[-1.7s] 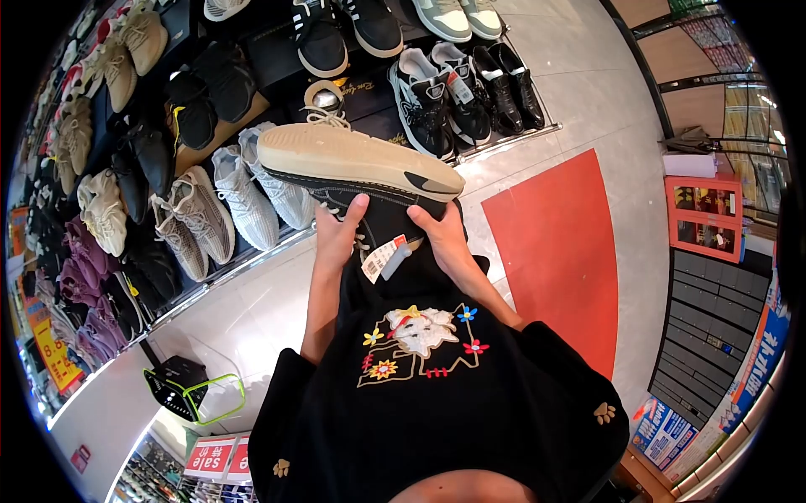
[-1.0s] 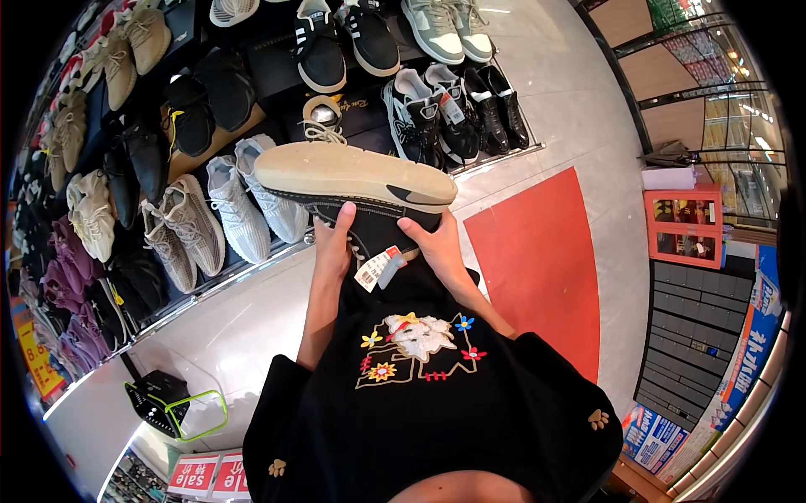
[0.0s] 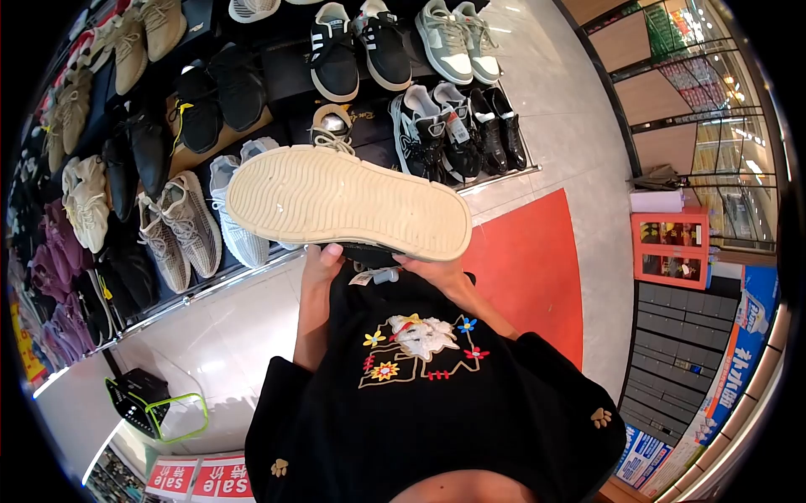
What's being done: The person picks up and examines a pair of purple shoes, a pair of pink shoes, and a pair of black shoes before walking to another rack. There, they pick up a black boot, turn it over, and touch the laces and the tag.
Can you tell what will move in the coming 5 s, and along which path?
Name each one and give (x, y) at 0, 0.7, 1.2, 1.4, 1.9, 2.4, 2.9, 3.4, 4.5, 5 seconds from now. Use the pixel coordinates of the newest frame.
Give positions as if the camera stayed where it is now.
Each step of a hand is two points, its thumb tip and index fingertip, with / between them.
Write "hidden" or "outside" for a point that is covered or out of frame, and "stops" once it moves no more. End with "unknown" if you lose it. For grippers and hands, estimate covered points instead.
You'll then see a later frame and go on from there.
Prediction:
black boot with beige sole: (353, 207) (335, 218) (340, 217) (339, 217) (374, 190) (415, 176) (430, 165) (449, 136) (453, 109) (442, 117)
left hand: (334, 246)/(334, 204) (268, 256)/(306, 198) (274, 227)/(311, 197) (267, 234)/(302, 199) (310, 201)/(330, 175) (381, 199)/(375, 180) (417, 175)/(398, 162) (412, 136)/(384, 129) (441, 106)/(442, 104) (429, 112)/(428, 110)
right hand: (391, 260)/(412, 209) (381, 282)/(398, 223) (386, 290)/(392, 217) (384, 287)/(392, 213) (425, 240)/(425, 181) (477, 176)/(445, 165) (479, 160)/(450, 155) (505, 149)/(471, 132) (511, 148)/(492, 118) (502, 152)/(485, 123)

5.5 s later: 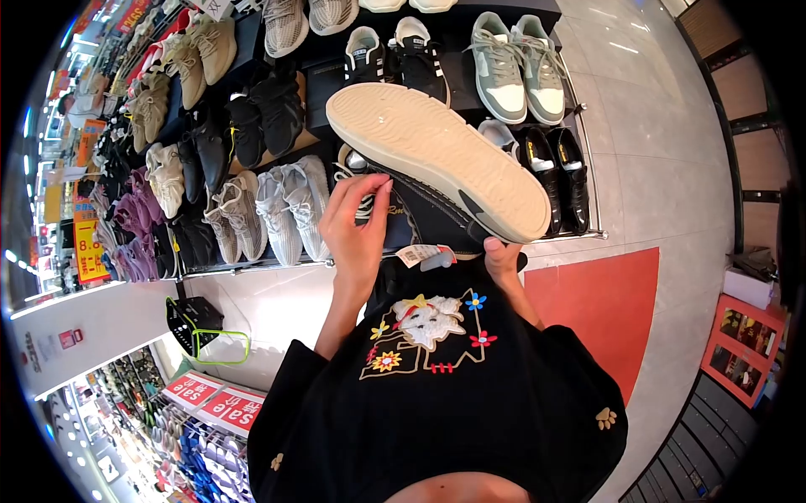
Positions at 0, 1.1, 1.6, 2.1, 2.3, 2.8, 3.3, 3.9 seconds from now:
black boot with beige sole: (437, 177) (449, 183) (456, 179) (470, 175) (465, 175) (461, 175) stops
left hand: (384, 186)/(380, 179) (400, 188)/(398, 186) (388, 186)/(384, 183) (403, 177)/(396, 160) (404, 165)/(400, 158) stops
right hand: (481, 240)/(502, 188) (488, 244)/(507, 193) (514, 231)/(514, 192) (538, 222)/(511, 188) (538, 225)/(507, 189) (533, 230)/(505, 190) unknown

